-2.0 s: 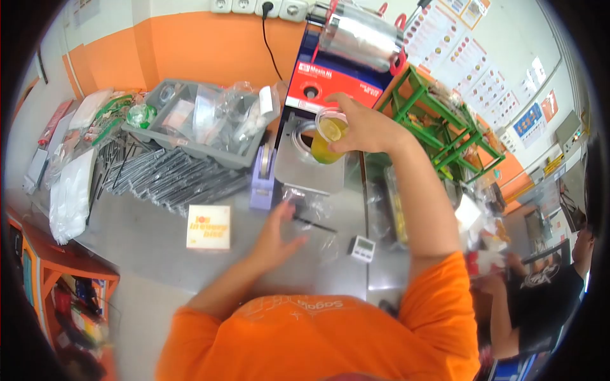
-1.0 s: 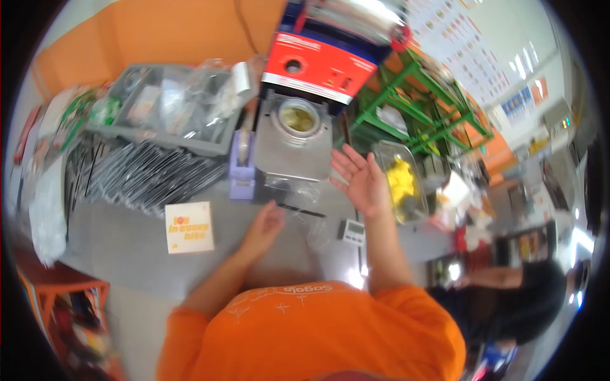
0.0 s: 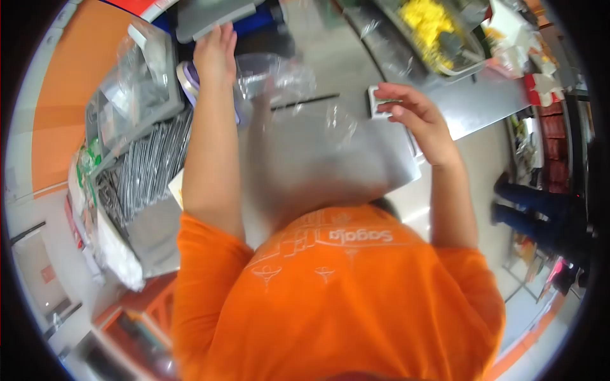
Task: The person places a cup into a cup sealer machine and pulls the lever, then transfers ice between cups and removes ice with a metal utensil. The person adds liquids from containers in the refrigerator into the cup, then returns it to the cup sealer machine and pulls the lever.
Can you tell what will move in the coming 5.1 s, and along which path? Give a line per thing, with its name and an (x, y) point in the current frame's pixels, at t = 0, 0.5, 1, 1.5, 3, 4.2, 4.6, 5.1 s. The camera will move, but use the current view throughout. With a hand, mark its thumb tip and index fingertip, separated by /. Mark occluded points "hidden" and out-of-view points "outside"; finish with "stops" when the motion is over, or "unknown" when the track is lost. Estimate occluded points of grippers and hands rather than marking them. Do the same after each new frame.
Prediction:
sliding metal cup sealer tray: (215, 13) (205, 6) (210, 3) stops
left hand: (216, 27)/(215, 21) (210, 14)/(213, 11) (386, 153)/(388, 146) (385, 143)/(384, 128) (316, 104)/(337, 91) (321, 111)/(331, 95) (320, 112)/(330, 97) (320, 113)/(327, 99)
right hand: (391, 112)/(380, 93) (396, 144)/(387, 121) unknown

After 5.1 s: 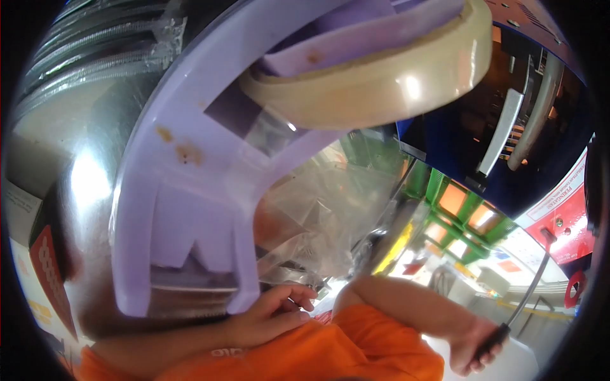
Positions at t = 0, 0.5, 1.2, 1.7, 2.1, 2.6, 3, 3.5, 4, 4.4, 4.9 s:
cup sealer lever with black grip: (491, 343) (487, 344) (488, 335) (515, 336) (526, 338) (539, 340) hidden (488, 337) (484, 335) (487, 339) (503, 380)
left hand: (304, 318)/(314, 295) (301, 317)/(313, 295) (306, 317)/(313, 296) (308, 322)/(321, 302) (300, 316)/(312, 301) (308, 325)/(315, 307) (307, 322)/(313, 302) (301, 316)/(309, 298) (296, 312)/(306, 297) (296, 310)/(305, 294) (318, 349)/(324, 332)
right hand: (478, 369)/(475, 363) (474, 372)/(472, 365) (468, 366)/(468, 361) (504, 365)/(505, 359) unknown

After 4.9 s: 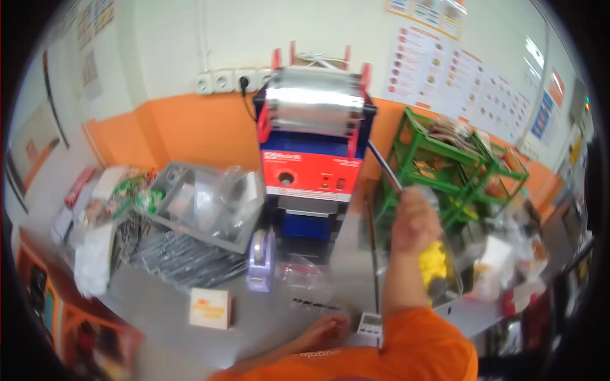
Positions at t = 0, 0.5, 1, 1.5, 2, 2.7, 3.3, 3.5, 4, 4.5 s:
sliding metal cup sealer tray: (307, 207) (307, 207) (308, 209) (306, 237) (303, 246) stops
cup sealer lever with black grip: (413, 210) (411, 40) (382, 31) stops
left hand: (332, 323)/(343, 321) (285, 227)/(287, 224) (295, 209)/(296, 208) (291, 262)/(291, 261) (283, 281)/(284, 279) (281, 281)/(284, 277) (267, 258)/(283, 250) (273, 244)/(289, 232) (286, 234)/(299, 222) (278, 232)/(297, 219)
right hand: (410, 222)/(405, 223) (405, 24)/(408, 22) (388, 84)/(393, 56) (347, 310)/(345, 292) (302, 97)/(296, 31) (288, 172)/(284, 142) (296, 223)/(298, 199) (307, 243)/(307, 228) (307, 242)/(298, 229) (295, 232)/(283, 205)

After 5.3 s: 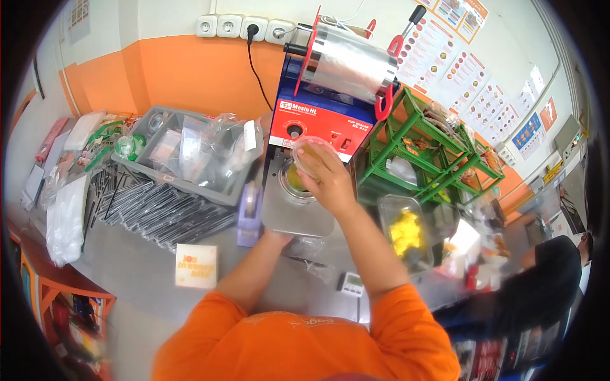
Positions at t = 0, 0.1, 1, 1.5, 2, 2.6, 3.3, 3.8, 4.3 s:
clear plastic cup of iced drink: (308, 164) (310, 167) (282, 300) stops
left hand: (277, 195)/(293, 187) (279, 218)/(292, 215) (291, 317)/(278, 284) (290, 316)/(280, 285) (289, 317)/(281, 285) (291, 315)/(282, 287) (290, 316)/(282, 287) (291, 318)/(281, 286) (288, 320)/(279, 282)
right hand: (302, 173)/(302, 152) (305, 184)/(305, 159) (304, 321)/(304, 312) (303, 324)/(298, 318) (300, 331)/(293, 322) (292, 324)/(291, 316) (283, 324)/(281, 311) (290, 317)/(290, 301) (298, 326)/(293, 319)

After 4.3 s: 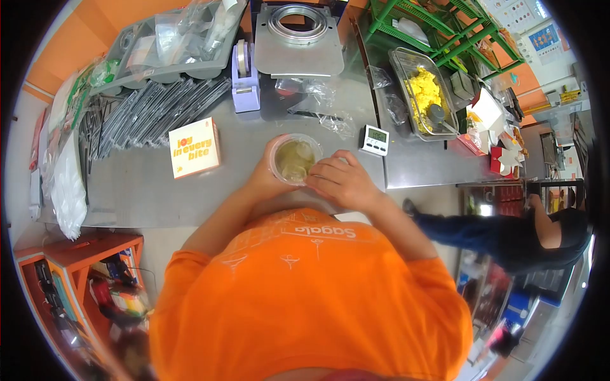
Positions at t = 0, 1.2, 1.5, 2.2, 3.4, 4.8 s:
clear plastic cup of iced drink: (295, 159) (290, 164) (291, 163) (284, 159) (280, 166) (287, 158)
right hand: (318, 187)/(311, 178) (295, 185)/(289, 178) (291, 191)/(283, 183) (285, 181)/(279, 176) (270, 156)/(267, 147) (310, 112)/(313, 113)

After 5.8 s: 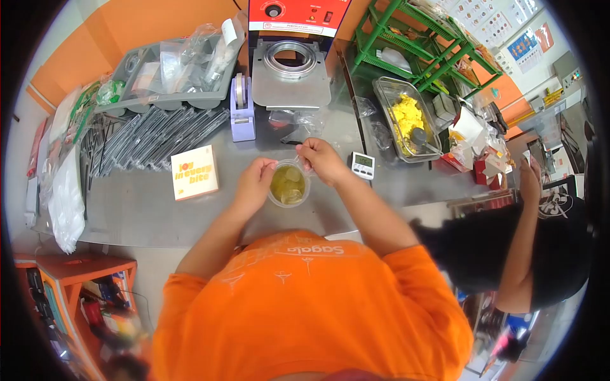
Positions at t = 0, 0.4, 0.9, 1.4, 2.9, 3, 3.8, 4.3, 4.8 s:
clear plastic cup of iced drink: (288, 184) (294, 188) (295, 187) (299, 187) (298, 188) (299, 189) (466, 366) (459, 377) (489, 351)
strip of excess clear sealing film: (301, 159) (305, 158) (305, 166) (311, 164) (322, 161) (322, 161) hidden hidden hidden
left hand: (274, 166)/(275, 165) (272, 176)/(271, 173) (284, 166)/(283, 168) (279, 172)/(277, 175) (308, 209)/(294, 166) (309, 208)/(298, 168) (454, 378)/(477, 354) outside/(465, 371) (483, 354)/(493, 347)
right hand: (296, 148)/(301, 156) (307, 141)/(308, 150) (299, 162)/(310, 168) (316, 149)/(317, 159) (338, 192)/(343, 180) (337, 203)/(342, 192) outside (453, 380)/(460, 380) (487, 354)/(492, 354)

